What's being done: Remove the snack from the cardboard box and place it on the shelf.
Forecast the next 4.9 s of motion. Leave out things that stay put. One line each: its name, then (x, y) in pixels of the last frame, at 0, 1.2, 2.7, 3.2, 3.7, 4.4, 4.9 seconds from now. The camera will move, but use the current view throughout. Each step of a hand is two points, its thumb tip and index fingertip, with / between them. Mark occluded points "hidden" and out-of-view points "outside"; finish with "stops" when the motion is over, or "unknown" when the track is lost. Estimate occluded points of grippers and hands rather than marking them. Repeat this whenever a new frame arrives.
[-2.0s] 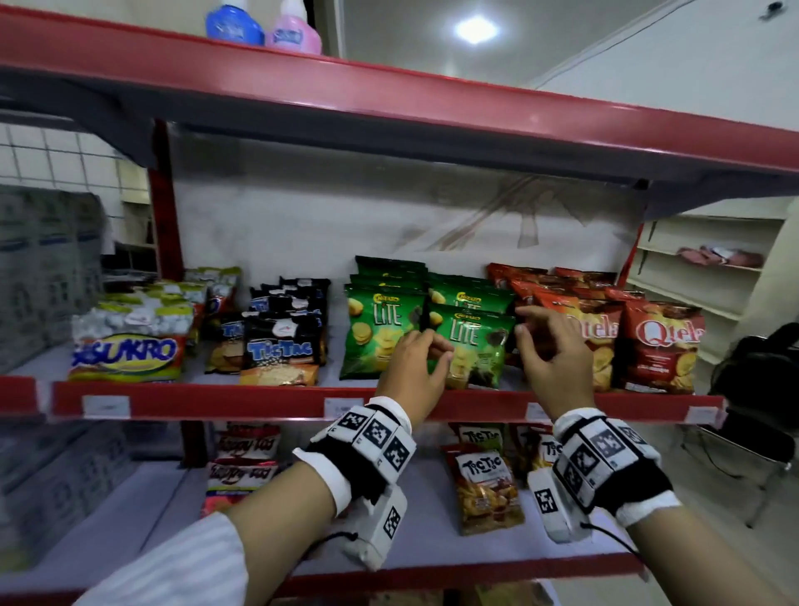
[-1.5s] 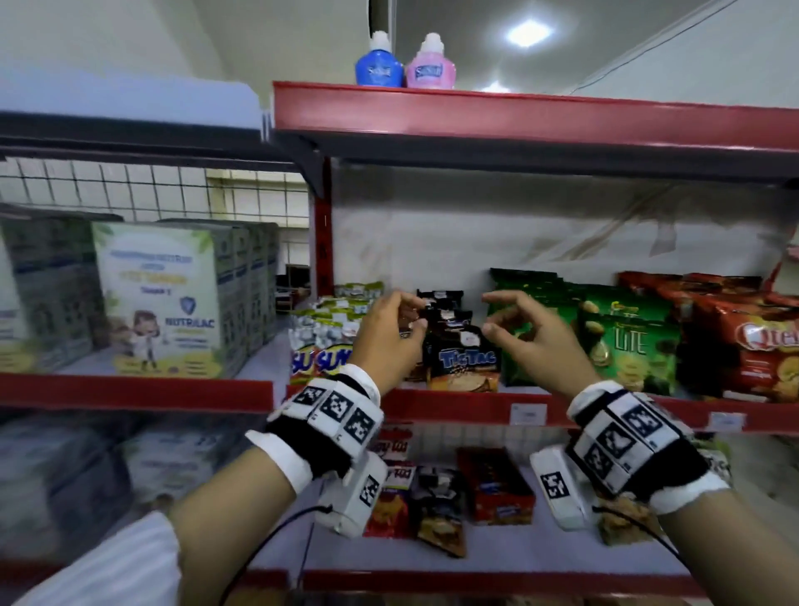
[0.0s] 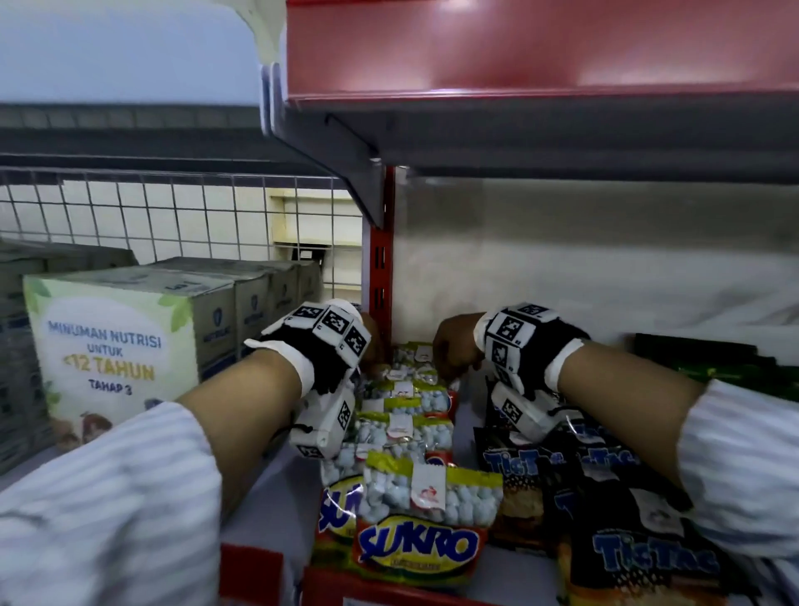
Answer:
yellow Sukro peanut packet: (424, 525) (424, 525) (424, 525) (424, 525) (424, 525) (392, 507) (404, 509)
yellow Sukro peanut packet: (350, 497) (350, 497) (350, 497) (350, 497) (375, 464) (390, 435) (402, 441)
yellow Sukro peanut packet: (406, 397) (406, 397) (412, 412) (406, 420) (394, 406) (394, 406) (406, 416)

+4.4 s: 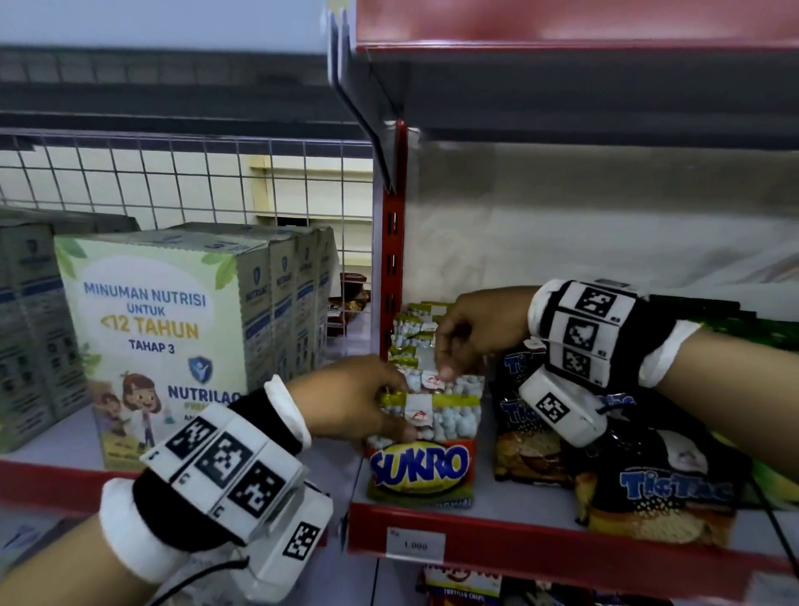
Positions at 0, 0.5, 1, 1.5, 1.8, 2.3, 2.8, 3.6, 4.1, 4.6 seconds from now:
yellow Sukro peanut packet: (423, 451) (432, 453) (434, 452) (437, 450) (440, 451) (429, 450) (428, 448) (422, 436) (426, 454) (426, 454)
yellow Sukro peanut packet: (424, 385) (435, 391) (437, 391) (440, 390) (442, 391) (435, 389) hidden hidden hidden hidden
black TicTac snack packet: (668, 490) (668, 490) (668, 490) (668, 490) (668, 490) (668, 490) (668, 490) (668, 490) (653, 482) (634, 476)
left hand: (422, 432)/(417, 410) (433, 429)/(395, 371) (426, 428)/(384, 349) (427, 425)/(436, 363) (428, 423)/(427, 363) (415, 424)/(409, 355) (409, 458)/(402, 335) (433, 394)/(402, 301) (550, 356)/(519, 340) (552, 396)/(542, 388)
right hand: (438, 374)/(443, 369) (489, 356)/(484, 351) (462, 305)/(458, 309) (391, 315)/(397, 316) (403, 303)/(412, 306) (442, 324)/(457, 328) (444, 452)/(411, 340) (508, 380)/(480, 306) (670, 483)/(603, 397) (635, 467)/(594, 396)

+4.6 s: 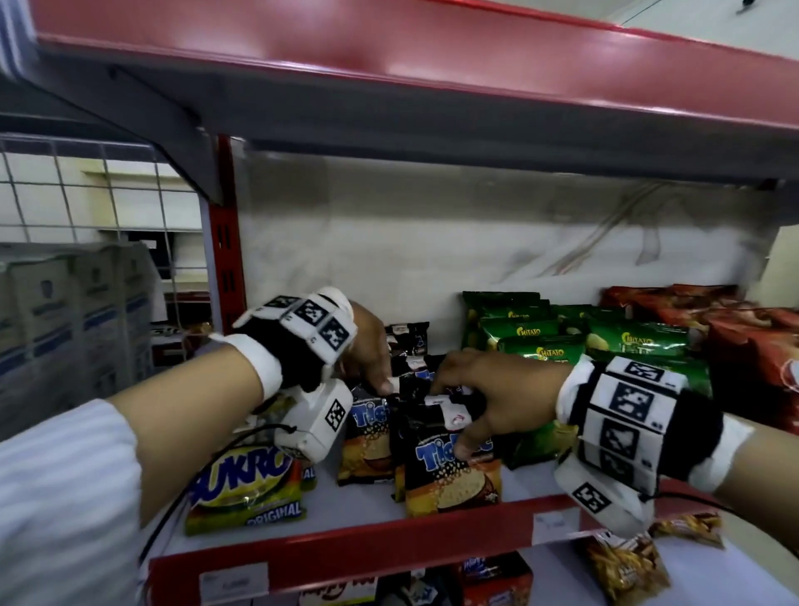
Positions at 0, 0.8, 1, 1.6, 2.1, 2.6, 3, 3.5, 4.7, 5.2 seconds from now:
black TicTac snack packet: (451, 456) (452, 460) (461, 461) (449, 439) (443, 442) (445, 442) (439, 432) (420, 413) (437, 415) (426, 424)
black TicTac snack packet: (404, 440) (406, 442) (416, 442) (410, 423) (403, 423) (404, 422) (399, 416) (383, 403) (402, 412) (399, 415)
black TicTac snack packet: (371, 427) (411, 390) (422, 391) (424, 366) (414, 375) (415, 374) (412, 372) (389, 369) (389, 387) (405, 361)
black TicTac snack packet: (367, 384) (367, 384) (367, 384) (367, 384) (373, 378) (392, 357) (403, 352) (392, 341) (382, 354) (383, 366)
left hand: (387, 395)/(380, 389) (407, 364)/(404, 349) (427, 379)/(417, 358) (425, 366)/(422, 354) (382, 349)/(371, 334) (405, 348)/(390, 327) (407, 349)/(394, 331) (393, 336)/(395, 322) (410, 347)/(405, 339) (395, 347)/(399, 344)
right hand: (448, 448)/(421, 389) (455, 462)/(436, 400) (464, 466)/(438, 383) (445, 425)/(410, 367) (441, 431)/(409, 375) (442, 430)/(410, 376) (436, 417)/(408, 365) (419, 406)/(398, 347) (431, 396)/(418, 350) (395, 432)/(376, 357)

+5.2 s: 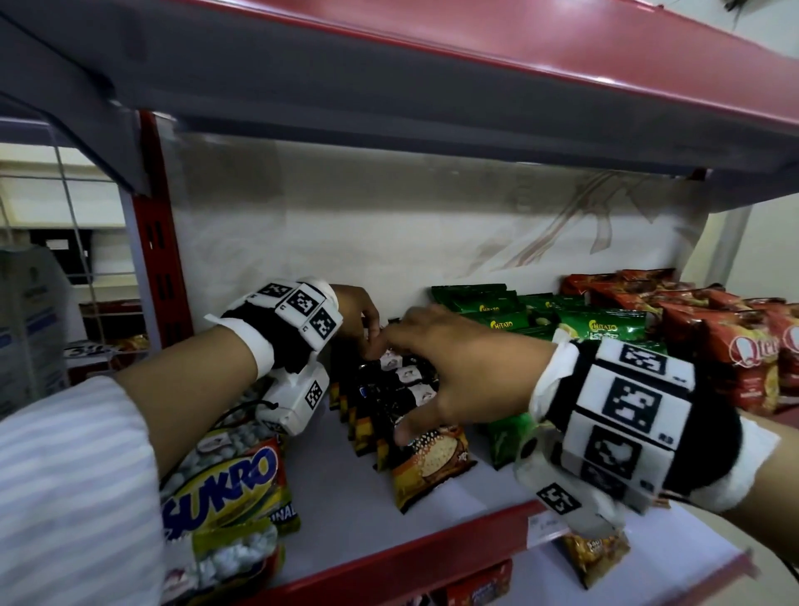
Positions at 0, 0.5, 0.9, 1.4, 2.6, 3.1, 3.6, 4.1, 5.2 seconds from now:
yellow Sukro peanut packet: (218, 558) (190, 551) (229, 522) (229, 494) (240, 503) (240, 503) (240, 503) (237, 508) (219, 540)
yellow Sukro peanut packet: (227, 487) (227, 487) (227, 487) (219, 428) (239, 427) (239, 427) (239, 427) (240, 425) hidden
black TicTac snack packet: (424, 445) (389, 461) (389, 461) (389, 461) (389, 461) (389, 461) (389, 461) (389, 461) (431, 448)
black TicTac snack packet: (385, 431) (400, 382) stops
black TicTac snack packet: (356, 372) (372, 350) stops
left hand: (365, 350)/(370, 346) (370, 309)/(366, 310) (283, 329)/(249, 330) (200, 521)/(179, 519) (208, 297)/(207, 370) (197, 284)/(180, 344) (200, 305)/(166, 351) (214, 379)/(213, 433) (418, 422)/(393, 440)
right hand: (384, 452)/(353, 367) (264, 519)/(244, 462) (256, 475)/(269, 425) (247, 512)/(248, 470) (267, 296)/(289, 319) (254, 288)/(281, 311) (254, 329)/(297, 351) (283, 483)/(275, 467) (428, 465)/(415, 372)

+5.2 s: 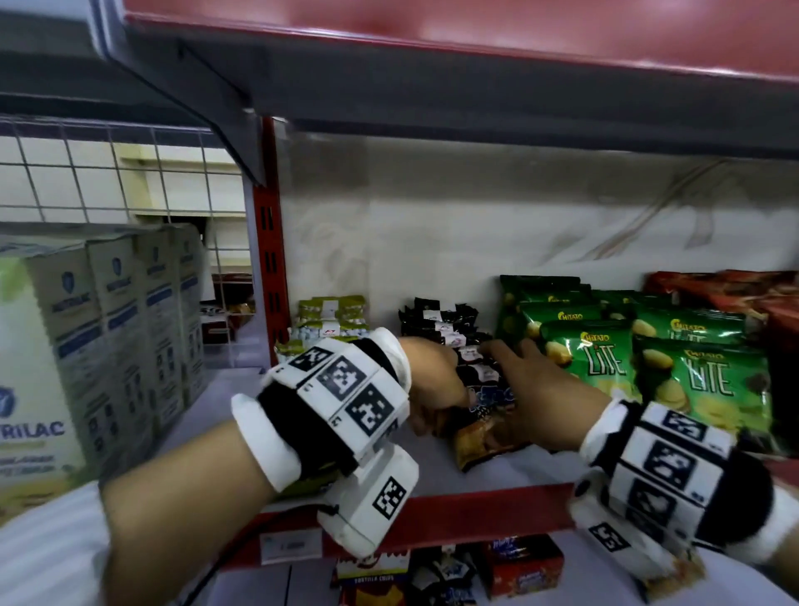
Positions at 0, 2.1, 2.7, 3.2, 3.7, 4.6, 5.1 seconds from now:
black TicTac snack packet: (487, 415) (480, 422) (480, 422) (480, 422) (480, 422) (481, 418) (465, 415)
black TicTac snack packet: (461, 355) (461, 355) (461, 355) (461, 355) (460, 359) (448, 393) (450, 382)
black TicTac snack packet: (448, 341) (448, 341) (448, 341) (448, 341) (445, 342) (434, 368) (436, 360)

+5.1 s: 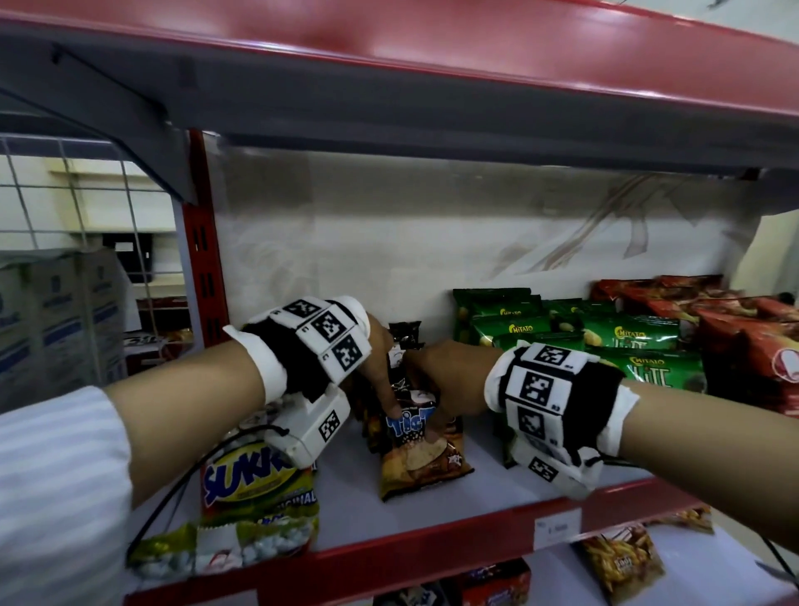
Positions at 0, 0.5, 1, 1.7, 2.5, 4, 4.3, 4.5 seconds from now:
yellow Sukro peanut packet: (225, 549) (225, 549) (270, 489) (286, 463) hidden hidden hidden hidden
black TicTac snack packet: (401, 408) (402, 398) (403, 384) (403, 384) hidden hidden hidden hidden
black TicTac snack packet: (386, 385) (387, 377) (389, 367) (389, 367) hidden hidden hidden hidden
left hand: (400, 404)/(387, 398) (389, 364)/(373, 338) (220, 322)/(203, 362) (284, 472)/(286, 407) (518, 318)/(517, 323) (481, 292)/(480, 291) (480, 295)/(484, 292) (478, 288)/(483, 289)
right hand: (426, 437)/(407, 376) (423, 427)/(415, 373) (266, 529)/(254, 452) (417, 413)/(422, 388) (702, 380)/(687, 356) unknown

